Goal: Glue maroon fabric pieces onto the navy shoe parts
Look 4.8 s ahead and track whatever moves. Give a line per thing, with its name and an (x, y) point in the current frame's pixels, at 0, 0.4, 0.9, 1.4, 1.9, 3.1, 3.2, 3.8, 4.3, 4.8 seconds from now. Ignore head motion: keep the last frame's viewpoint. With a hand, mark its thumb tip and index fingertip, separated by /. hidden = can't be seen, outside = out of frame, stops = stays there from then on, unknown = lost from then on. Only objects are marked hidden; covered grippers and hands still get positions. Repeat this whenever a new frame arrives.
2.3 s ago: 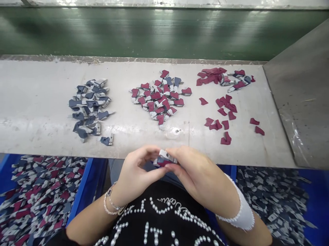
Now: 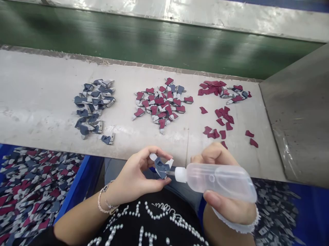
clear plastic glue bottle: (218, 180) (204, 182) (200, 184) (201, 189) (202, 192) (203, 190) (203, 193) (201, 196) (207, 189) (208, 189)
left hand: (169, 181)/(166, 158) (169, 176)/(167, 157) (170, 180)/(169, 160) (170, 179)/(167, 159) (169, 179)/(167, 161) (167, 178)/(169, 160) (169, 177)/(168, 160) (165, 174)/(165, 159) stops
right hand: (205, 190)/(209, 174) (179, 186)/(186, 166) (174, 184)/(185, 170) (172, 188)/(182, 176) (172, 192)/(185, 183) (174, 190)/(185, 181) (174, 192)/(186, 186) (171, 195)/(186, 194) (177, 186)/(191, 186) (178, 182)/(189, 181)

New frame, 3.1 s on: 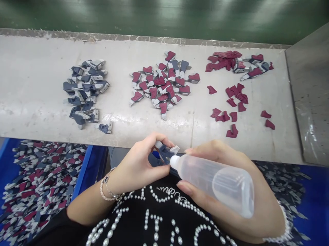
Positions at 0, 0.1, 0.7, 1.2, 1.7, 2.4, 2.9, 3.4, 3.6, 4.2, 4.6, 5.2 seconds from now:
clear plastic glue bottle: (214, 182) (213, 185) (209, 188) (218, 180) (220, 180) (234, 152) (181, 118) (197, 110) stops
navy and grey shoe part: (166, 153) (165, 152) (164, 150) (164, 149) (165, 150) (159, 142) (151, 137) (155, 141) (156, 141) (162, 136) (163, 134) (166, 139)
maroon fabric piece: (211, 90) (211, 90) (211, 90) (211, 90) (211, 90) (211, 90) (211, 90) (211, 90) (233, 74) hidden (174, 141) (168, 139)
left hand: (170, 165)/(171, 148) (172, 164)/(170, 147) (168, 161)/(167, 146) (167, 157)/(166, 143) (168, 159)/(168, 146) (167, 151)/(160, 138) (157, 141)/(151, 135) (163, 144)/(152, 140) (164, 145)/(154, 140) (168, 141)/(159, 136) (167, 137)/(160, 135) (174, 145)/(164, 141)
right hand: (177, 182)/(190, 171) (177, 183)/(191, 177) (173, 186)/(192, 185) (181, 176)/(197, 177) (182, 172)/(195, 171) (196, 159)/(204, 133) (174, 126)/(175, 112) (208, 84)/(209, 82) (205, 84)/(208, 80) (189, 128)/(189, 129) (175, 137)/(177, 140) (171, 136)/(178, 140)

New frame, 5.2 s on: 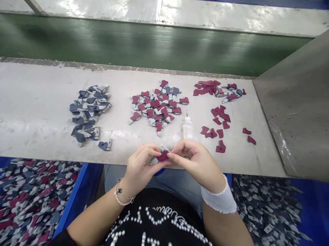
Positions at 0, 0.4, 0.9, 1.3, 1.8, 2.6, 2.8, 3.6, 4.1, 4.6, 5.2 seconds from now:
clear plastic glue bottle: (188, 129) (188, 129) (188, 129) (188, 129) (188, 129) (188, 129) (187, 128) (185, 129) (181, 131) stops
navy and grey shoe part: (162, 156) (162, 161) (160, 161) (162, 165) (163, 168) (158, 123) (140, 96) hidden hidden hidden hidden
maroon fabric piece: (163, 156) (164, 163) (160, 164) (162, 172) (161, 153) (160, 127) hidden hidden hidden hidden hidden
navy and grey shoe part: (102, 90) (102, 90) (102, 90) (102, 90) (102, 90) (102, 90) (102, 90) (99, 83) (150, 150) (162, 155) (162, 151)
maroon fabric piece: (205, 130) (205, 130) (205, 130) (205, 130) (205, 130) (205, 130) (205, 130) (205, 130) (204, 130) (172, 174) (178, 152)
left hand: (169, 161)/(160, 157) (170, 167)/(161, 163) (167, 167)/(158, 162) (168, 172)/(157, 172) (165, 172)/(163, 170) (162, 130)/(164, 128) (144, 96)/(142, 91) (109, 82)/(108, 81) (155, 157)/(152, 141) (167, 161)/(161, 154) (166, 157)/(161, 152)
right hand: (166, 153)/(172, 157) (165, 155)/(162, 158) (164, 158)/(161, 162) (164, 169)/(162, 169) (166, 173)/(162, 171) (183, 137)/(184, 130) (185, 126)/(188, 128) (183, 137)/(181, 127) (198, 128)/(200, 127) (176, 168)/(176, 169) (181, 149)/(182, 152)

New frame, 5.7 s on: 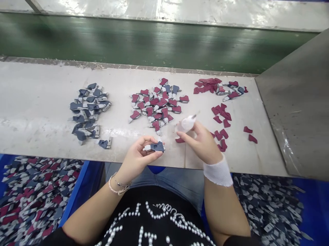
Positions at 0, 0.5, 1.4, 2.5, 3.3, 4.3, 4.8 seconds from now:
clear plastic glue bottle: (186, 125) (196, 168) (191, 174) (186, 176) (191, 176) (197, 185) (198, 184)
navy and grey shoe part: (156, 146) (161, 154) (162, 164) stops
left hand: (161, 151)/(155, 143) (171, 166)/(162, 151) (171, 178)/(165, 162) (172, 181)/(166, 165) (173, 180)/(169, 165) (170, 179)/(166, 165) (172, 177)/(165, 163)
right hand: (177, 131)/(179, 122) (190, 181)/(194, 160) (181, 187)/(179, 164) (175, 183)/(180, 170) (179, 188)/(184, 176) (183, 200)/(184, 185) (182, 195)/(185, 182)

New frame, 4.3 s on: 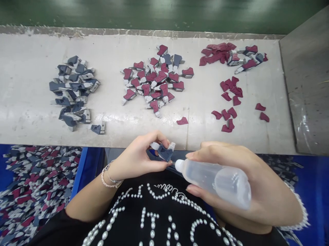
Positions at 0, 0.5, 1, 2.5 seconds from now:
clear plastic glue bottle: (216, 181) (217, 180) (221, 172) hidden
navy and grey shoe part: (164, 152) (164, 150) (164, 151) (154, 135)
left hand: (171, 163)/(166, 149) (173, 161)/(166, 147) (173, 163)/(166, 147) (160, 143)/(152, 133)
right hand: (187, 188)/(188, 171) (185, 183)/(189, 168) (189, 179)/(196, 162) unknown

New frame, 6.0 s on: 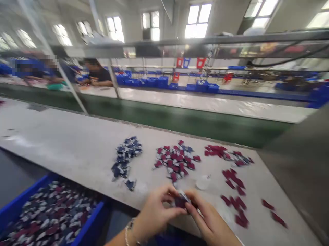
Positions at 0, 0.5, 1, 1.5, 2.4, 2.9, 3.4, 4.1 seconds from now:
clear plastic glue bottle: (203, 182) (203, 182) (203, 182) (203, 182) (203, 182) (203, 182) (203, 182) (210, 199)
navy and grey shoe part: (180, 199) (184, 215) (186, 222) (184, 223) (169, 177) hidden hidden hidden
maroon fabric piece: (180, 203) hidden hidden hidden (172, 175) hidden hidden hidden
navy and grey shoe part: hidden hidden hidden hidden hidden hidden (141, 147) (168, 199)
left hand: (189, 216)/(180, 202) (181, 221)/(179, 221) (185, 230)/(185, 225) (182, 231)/(185, 225) (174, 170)/(173, 171) (164, 145)/(162, 138) (145, 150)/(144, 145) (166, 210)/(170, 187)
right hand: (185, 206)/(178, 204) (185, 220)/(184, 219) (188, 226)/(191, 233) (185, 230)/(190, 236) unknown

